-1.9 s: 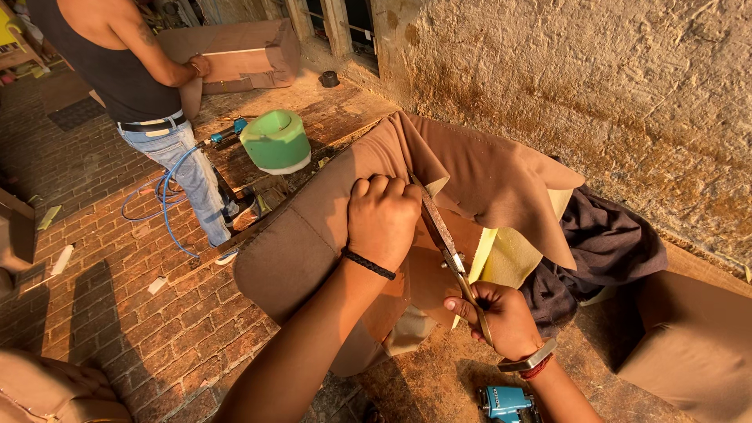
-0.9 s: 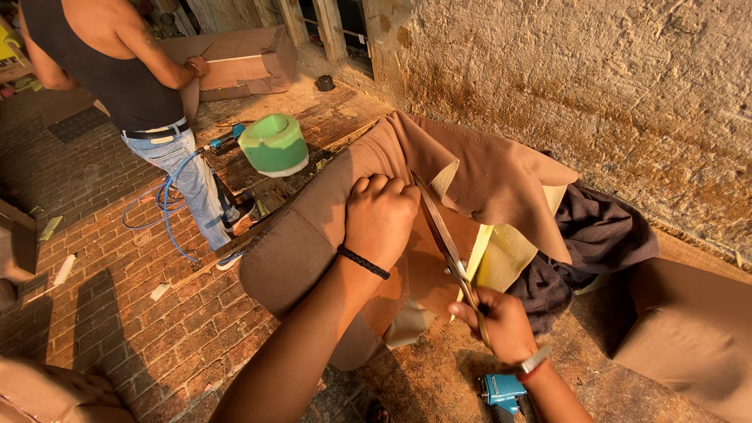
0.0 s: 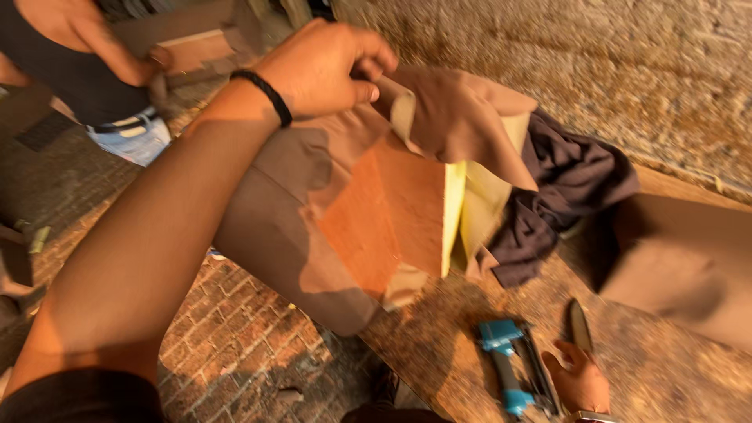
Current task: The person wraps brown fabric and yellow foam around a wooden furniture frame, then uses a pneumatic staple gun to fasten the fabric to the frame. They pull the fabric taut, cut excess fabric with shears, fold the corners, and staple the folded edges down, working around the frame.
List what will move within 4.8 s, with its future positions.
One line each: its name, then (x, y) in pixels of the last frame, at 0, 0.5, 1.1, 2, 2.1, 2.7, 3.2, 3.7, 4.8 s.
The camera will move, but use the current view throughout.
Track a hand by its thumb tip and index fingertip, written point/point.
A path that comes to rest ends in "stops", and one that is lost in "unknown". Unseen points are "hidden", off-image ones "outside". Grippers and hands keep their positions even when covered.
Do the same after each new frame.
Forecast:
large metal shears: (582, 338) (532, 343) stops
teal pneumatic staple gun: (512, 364) (512, 364) (512, 364) (512, 364) (512, 364) (473, 274) (417, 185) (417, 195) (406, 175)
wooden frame wrapped in brown fabric and foam: (376, 194) (406, 200) (426, 219) (388, 204) (388, 203) (389, 203) (388, 204) (385, 203) (377, 171)
left hand: (360, 98)/(379, 76) (434, 101)/(440, 88) (451, 144)/(456, 112) (376, 142)/(384, 77) (376, 143)/(384, 77) (381, 143)/(386, 82) (387, 140)/(390, 83) (378, 143)/(387, 74) (349, 169)/(363, 179)
right hand: (543, 353)/(557, 339) (447, 154)/(431, 150) (449, 179)/(430, 186) (432, 265)/(443, 280) (461, 335)/(482, 343) (470, 294)/(473, 290) (431, 212)/(430, 216) (429, 228)/(427, 225) (422, 202)/(421, 204)

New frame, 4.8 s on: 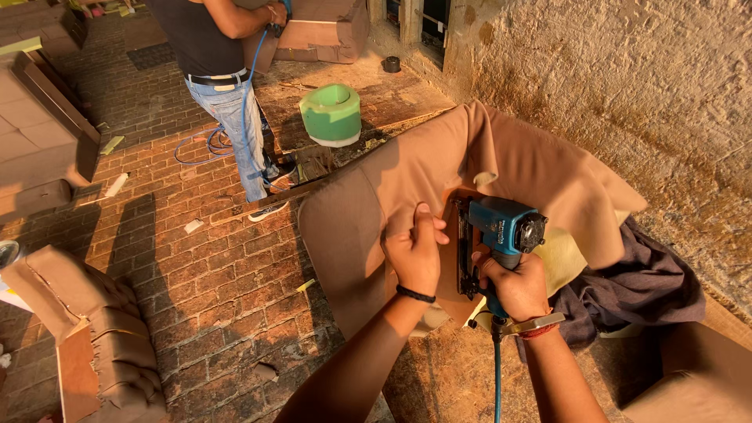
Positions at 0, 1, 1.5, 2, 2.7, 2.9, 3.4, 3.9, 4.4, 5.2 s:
teal pneumatic staple gun: (496, 244) (490, 233) (462, 238) (469, 241) (432, 234) (424, 240) (460, 303) (477, 384) (412, 338) (412, 338)
wooden frame wrapped in brown fabric and foam: (452, 217) (445, 216) (450, 212) (447, 206) (447, 203) (448, 205) (449, 210) (448, 219) (452, 242) (477, 281)
left hand: (426, 205)/(433, 219) (425, 213)/(428, 230) (422, 214)/(420, 238) (395, 211)/(400, 209) (395, 214)/(396, 218) (391, 216)/(397, 225) (401, 222)/(406, 234) (432, 265)/(442, 249) (485, 135)/(508, 124) (518, 210)/(556, 195)
right hand: (479, 259)/(476, 260) (480, 254)/(476, 240) (465, 260)/(471, 232) (464, 260)/(466, 245) (439, 256)/(442, 241) (436, 262)/(442, 250) (457, 324)/(468, 308) (465, 399)/(476, 372) (492, 270)/(530, 236) (554, 242)/(569, 227)

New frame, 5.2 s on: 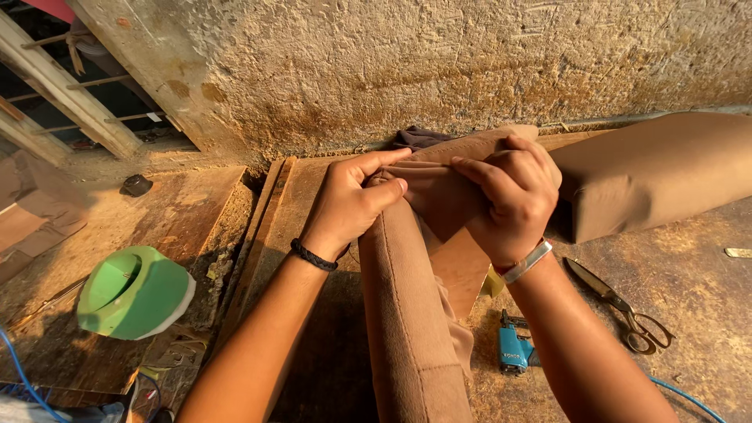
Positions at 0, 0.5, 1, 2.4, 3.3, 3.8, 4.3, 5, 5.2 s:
teal pneumatic staple gun: (517, 348) (517, 348) (517, 348) (517, 348) (509, 351) (482, 303) (463, 295) (497, 283) (503, 257)
wooden frame wrapped in brown fabric and foam: (432, 258) (433, 258) (444, 263) (416, 273) (421, 281) (420, 277) (419, 276) (417, 272) (424, 240)
left hand: (402, 185)/(408, 152) (405, 183)/(405, 172) (414, 189)/(422, 177) (406, 230)/(409, 153) (408, 229)/(411, 145) (413, 225)/(417, 146) (414, 223)/(420, 150) (414, 213)/(426, 130) (491, 362)/(485, 282)
right hand: (454, 180)/(457, 162) (451, 224)/(456, 213) (445, 228)/(446, 223) (415, 241)/(411, 232) (500, 373)/(513, 340) (461, 339)/(466, 314) (459, 327)/(465, 309) (475, 313)/(477, 291) (472, 294)/(479, 279)

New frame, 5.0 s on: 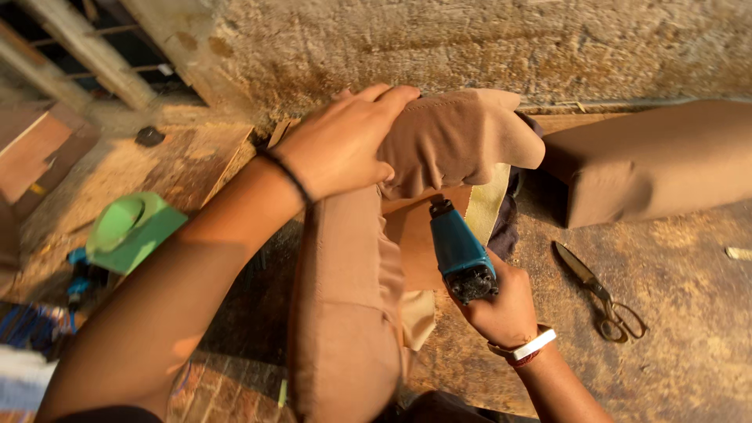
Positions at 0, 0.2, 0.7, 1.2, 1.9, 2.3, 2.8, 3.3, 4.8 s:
teal pneumatic staple gun: (462, 253) (469, 232) (465, 220) (445, 214) (422, 214) (491, 231) (550, 344) (529, 381) hidden
wooden frame wrapped in brown fabric and foam: (388, 235) (381, 199) (343, 217) (364, 218) (373, 213) (367, 223) (336, 222) stops
left hand: (392, 177)/(412, 90) (430, 323)/(435, 245) (359, 176)/(366, 178) (398, 173)/(404, 168) (411, 179)/(419, 182) (402, 179)/(411, 187) (499, 270)/(508, 277) (560, 338)/(561, 344) (424, 343)/(411, 334)
right hand: (450, 284)/(456, 264) (452, 266)/(462, 252) (451, 258)/(458, 247) (462, 252)/(451, 204) (450, 246)/(433, 179) (504, 273)/(498, 219) (540, 366)/(552, 327) (502, 407)/(504, 389) (394, 220)/(384, 207)

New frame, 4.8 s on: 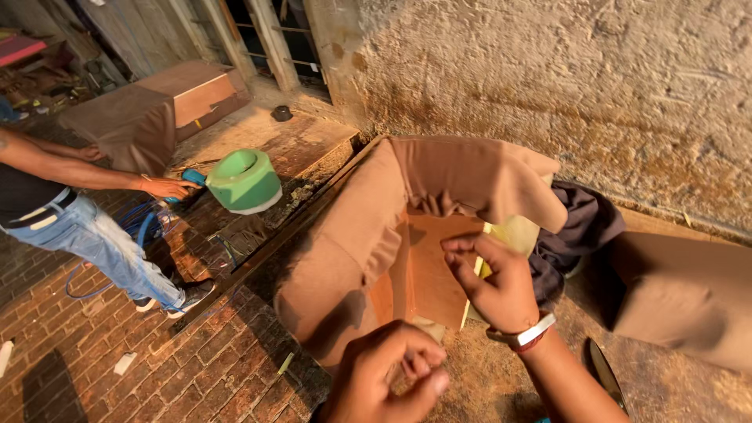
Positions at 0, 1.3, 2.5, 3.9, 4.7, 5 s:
wooden frame wrapped in brown fabric and foam: (405, 241) (514, 363) (515, 356) outside (373, 360) (377, 369)
left hand: (436, 374)/(428, 362) (525, 245)/(531, 239) (478, 244)/(514, 212) (452, 327)/(458, 313) (294, 268)/(299, 271) (315, 295)/(306, 280)
right hand: (454, 262)/(451, 247) (539, 269)/(553, 234) (561, 282)/(532, 240) outside outside outside

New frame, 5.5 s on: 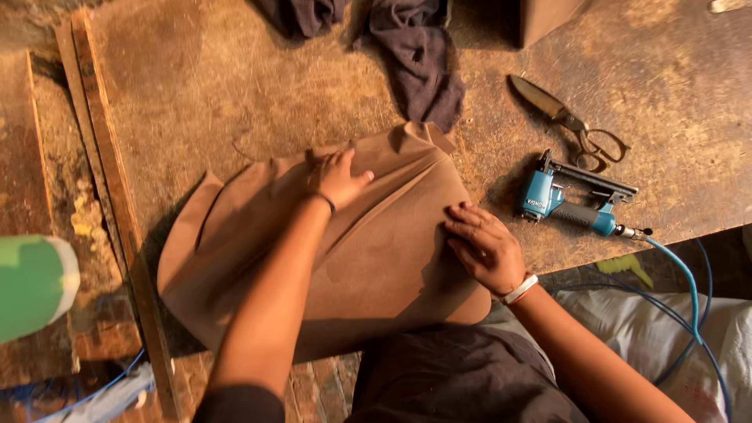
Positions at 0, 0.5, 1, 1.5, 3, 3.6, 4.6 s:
wooden frame wrapped in brown fabric and foam: (329, 247) (337, 249) (336, 261) (339, 261) (359, 253) (344, 248) (340, 222)
left hand: (371, 176)/(353, 147) (357, 146)/(354, 147) (368, 205)/(352, 190) (371, 184)/(360, 187) (376, 167)/(360, 174) (373, 151)/(359, 155) (262, 177)/(237, 156)
right hand: (452, 243)/(449, 219) (469, 227)/(466, 200) (404, 185)/(367, 146) (398, 195)/(383, 188) (444, 223)/(449, 205) (366, 191)/(370, 168) (312, 247)/(286, 204)

